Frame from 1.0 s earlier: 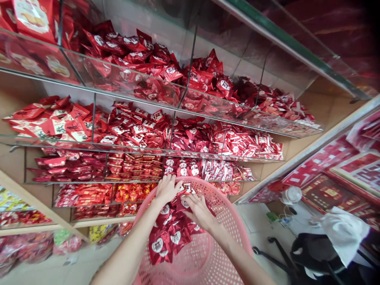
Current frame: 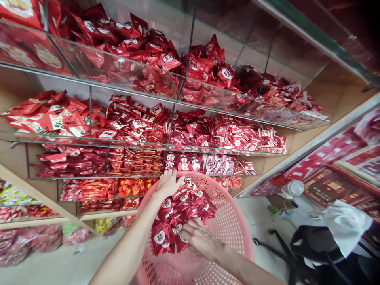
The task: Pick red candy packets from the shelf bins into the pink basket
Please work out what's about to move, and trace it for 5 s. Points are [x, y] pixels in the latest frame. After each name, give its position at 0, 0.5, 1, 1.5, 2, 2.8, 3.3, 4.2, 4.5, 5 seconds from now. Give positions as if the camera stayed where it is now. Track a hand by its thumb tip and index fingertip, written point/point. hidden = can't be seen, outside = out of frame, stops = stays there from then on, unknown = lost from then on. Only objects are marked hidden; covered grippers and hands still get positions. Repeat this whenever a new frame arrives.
left hand: [184, 177]/[177, 171] [183, 177]/[178, 172] [183, 178]/[177, 171] [182, 177]/[179, 181] [180, 178]/[180, 180] [178, 175]/[177, 180] [180, 176]/[178, 180] [181, 172]/[181, 177] stops
right hand: [188, 244]/[180, 236] [172, 242]/[169, 231] [192, 206]/[191, 205] [200, 191]/[199, 194] [195, 184]/[195, 188] [193, 182]/[194, 187] [184, 181]/[185, 182] [187, 208]/[182, 205] [176, 231]/[173, 223] [172, 251]/[169, 245]

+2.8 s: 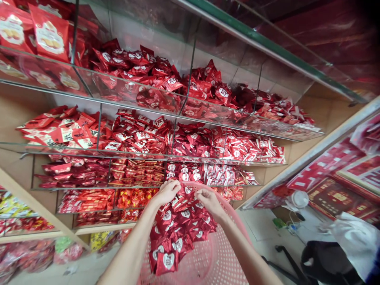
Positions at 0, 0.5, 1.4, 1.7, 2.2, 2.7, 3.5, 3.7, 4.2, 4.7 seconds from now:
right hand: [195, 193]/[196, 198] [186, 192]/[186, 193] [189, 221]/[184, 217] [177, 246]/[175, 237] [173, 269]/[170, 262] [194, 212]/[189, 210] [192, 212]/[184, 207] [192, 211]/[184, 207] [196, 158]/[193, 159] [176, 145]/[177, 143]

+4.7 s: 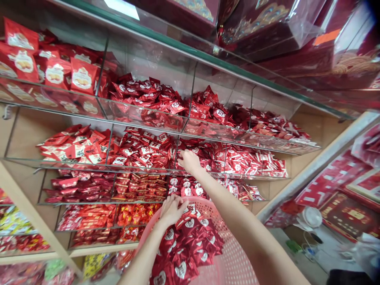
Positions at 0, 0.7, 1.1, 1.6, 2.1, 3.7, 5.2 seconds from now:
pink plastic basket: [193, 263] [197, 265] [199, 269] [198, 270] [198, 273] stops
dark red candy packet with white heart: [180, 158] [198, 184] [193, 204] [191, 207] [193, 210] hidden hidden
right hand: [179, 159]/[180, 158] [208, 181]/[207, 183] [202, 203]/[202, 206] [198, 202]/[196, 205] [208, 207]/[207, 203] [169, 239]/[175, 249] [180, 234]/[175, 249]

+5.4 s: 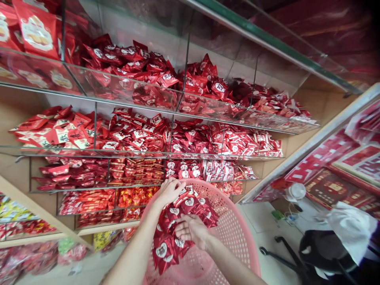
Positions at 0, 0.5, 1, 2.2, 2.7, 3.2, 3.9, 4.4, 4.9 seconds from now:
pink plastic basket: [198, 244] [198, 244] [198, 245] [209, 251] [232, 241] [237, 233] [233, 225] [238, 231] [241, 241]
red candy packet with white edges: hidden hidden hidden hidden hidden hidden hidden [252, 147] [262, 199]
left hand: [184, 183]/[182, 189] [185, 183]/[182, 188] [185, 184]/[181, 189] [210, 181]/[201, 188] [221, 176]/[212, 186] [224, 177]/[214, 181] stops
right hand: [181, 212]/[177, 221] [177, 208]/[177, 222] [201, 199]/[200, 204] [221, 185]/[220, 194] [231, 183]/[231, 187] [231, 183]/[230, 181] [244, 169]/[239, 170] [253, 147]/[248, 147] [261, 186]/[256, 189]

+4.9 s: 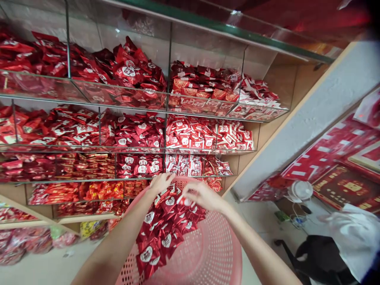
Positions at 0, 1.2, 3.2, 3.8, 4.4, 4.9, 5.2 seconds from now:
red candy packet with white edges: [187, 200] hidden [198, 240] [198, 241] [199, 240] hidden hidden
right hand: [190, 185]/[186, 188] [178, 238]/[183, 240] [203, 211]/[205, 212] [196, 209]/[195, 212] [195, 209]/[196, 213] [182, 243]/[188, 245] [179, 250]/[183, 250]

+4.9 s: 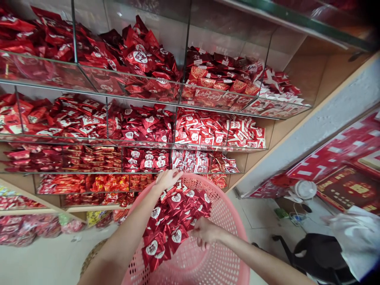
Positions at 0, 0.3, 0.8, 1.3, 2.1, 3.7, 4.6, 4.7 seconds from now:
dark red candy packet with white heart: [176, 236] [177, 236] [186, 244] hidden hidden hidden hidden hidden
right hand: [189, 236]/[196, 239] [185, 242]/[190, 242] [192, 248]/[197, 251] [203, 191]/[205, 196] [211, 198]/[208, 210] [162, 250]/[166, 249] [156, 242]/[161, 245] [156, 243]/[161, 247]

